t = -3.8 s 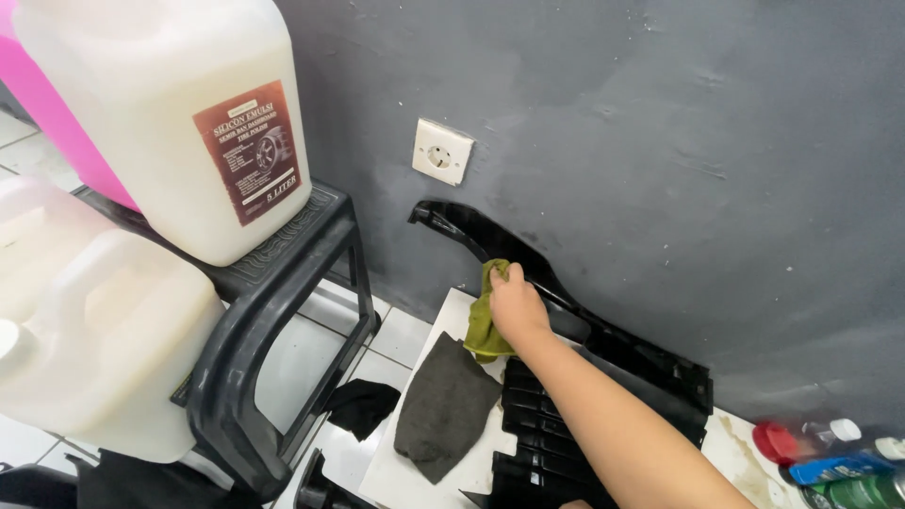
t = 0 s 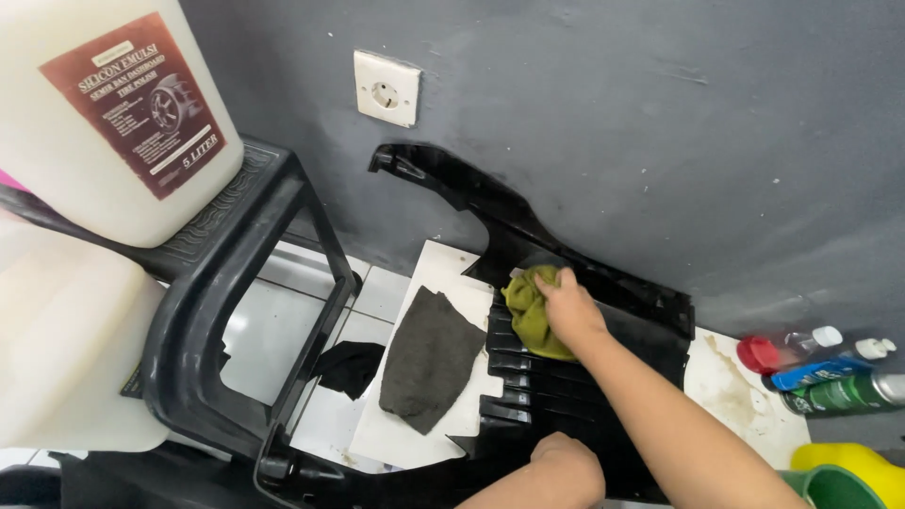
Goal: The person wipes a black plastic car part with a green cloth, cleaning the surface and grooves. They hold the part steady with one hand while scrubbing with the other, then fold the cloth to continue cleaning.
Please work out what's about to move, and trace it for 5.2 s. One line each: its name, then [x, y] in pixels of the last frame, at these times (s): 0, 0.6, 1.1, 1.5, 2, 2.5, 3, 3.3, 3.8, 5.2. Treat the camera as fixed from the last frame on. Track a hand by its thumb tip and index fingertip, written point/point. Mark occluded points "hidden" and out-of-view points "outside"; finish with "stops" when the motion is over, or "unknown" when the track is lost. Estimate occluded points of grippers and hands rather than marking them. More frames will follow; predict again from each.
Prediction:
green cloth: [534, 311] [606, 385] [564, 362] [586, 343] [589, 377] [642, 366] [641, 406] [628, 396] [649, 394] [668, 383]
left hand: [585, 485]/[574, 485] [570, 500]/[559, 495] [561, 496]/[567, 495] [558, 495]/[570, 488] [556, 485]/[579, 486] [556, 481]/[581, 482] [563, 485]/[588, 482] [564, 484]/[591, 481] [674, 441]/[594, 390] [674, 369]/[676, 342]
right hand: [552, 299]/[538, 275] [618, 360]/[620, 342] [526, 386]/[519, 343] [559, 360]/[550, 319] [557, 382]/[565, 343] [613, 369]/[624, 334] [650, 425]/[618, 381] [625, 401]/[609, 366] [661, 372]/[632, 373] [717, 346]/[693, 348]

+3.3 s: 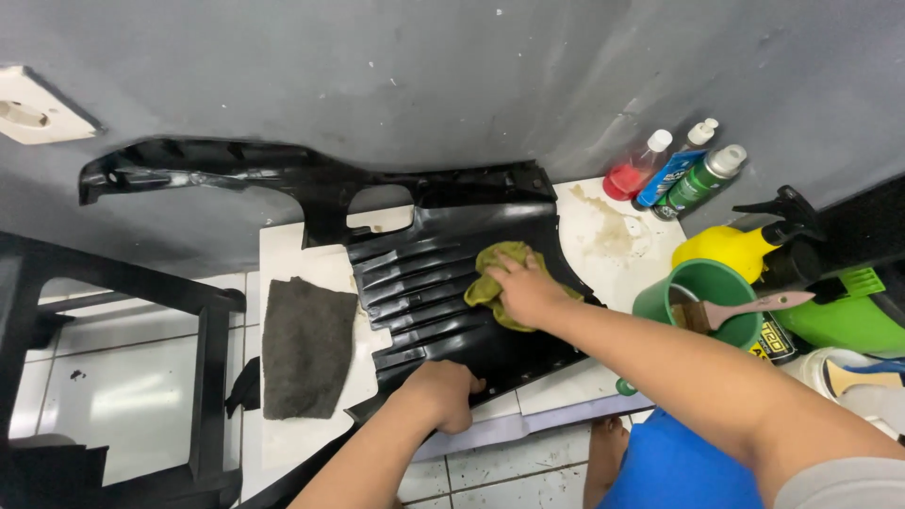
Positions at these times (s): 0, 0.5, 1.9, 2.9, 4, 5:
green cloth: [509, 284] [494, 286] [473, 281] [503, 276] [466, 264] [475, 267]
left hand: [444, 407]/[486, 384] [495, 333]/[437, 311] [468, 267]/[464, 237] [428, 232]/[479, 243] [430, 250]/[423, 232] [452, 263]/[421, 240]
right hand: [506, 291]/[485, 265] [509, 255]/[491, 267] [500, 223]/[491, 232] [544, 192]/[512, 194] [520, 226]/[546, 168] [564, 191]/[558, 177]

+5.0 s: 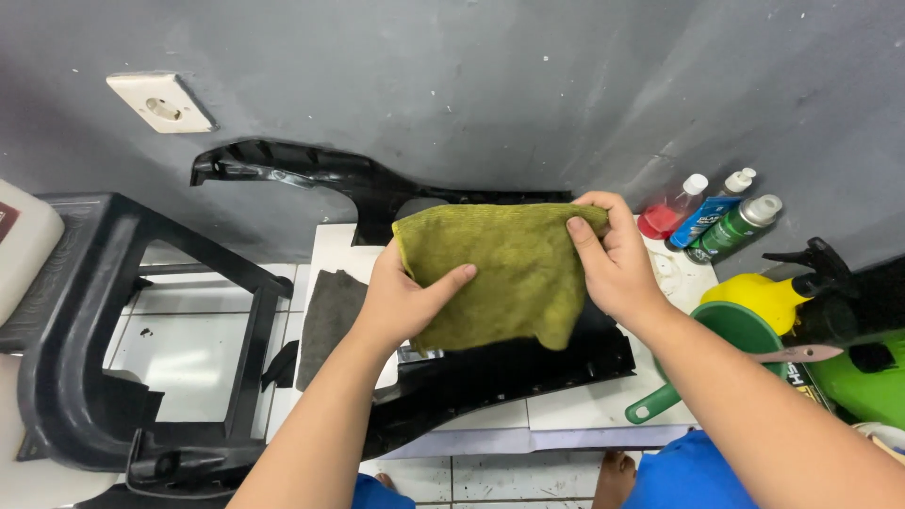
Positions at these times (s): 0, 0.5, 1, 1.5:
green cloth: [495, 274] [498, 311] [490, 294] [467, 302]
left hand: [474, 266]/[450, 244] [461, 356]/[440, 328] [480, 301]/[454, 294] [465, 325]/[457, 321]
right hand: [582, 218]/[580, 206] [529, 303]/[559, 273] [509, 289]/[526, 251] [478, 311]/[500, 285]

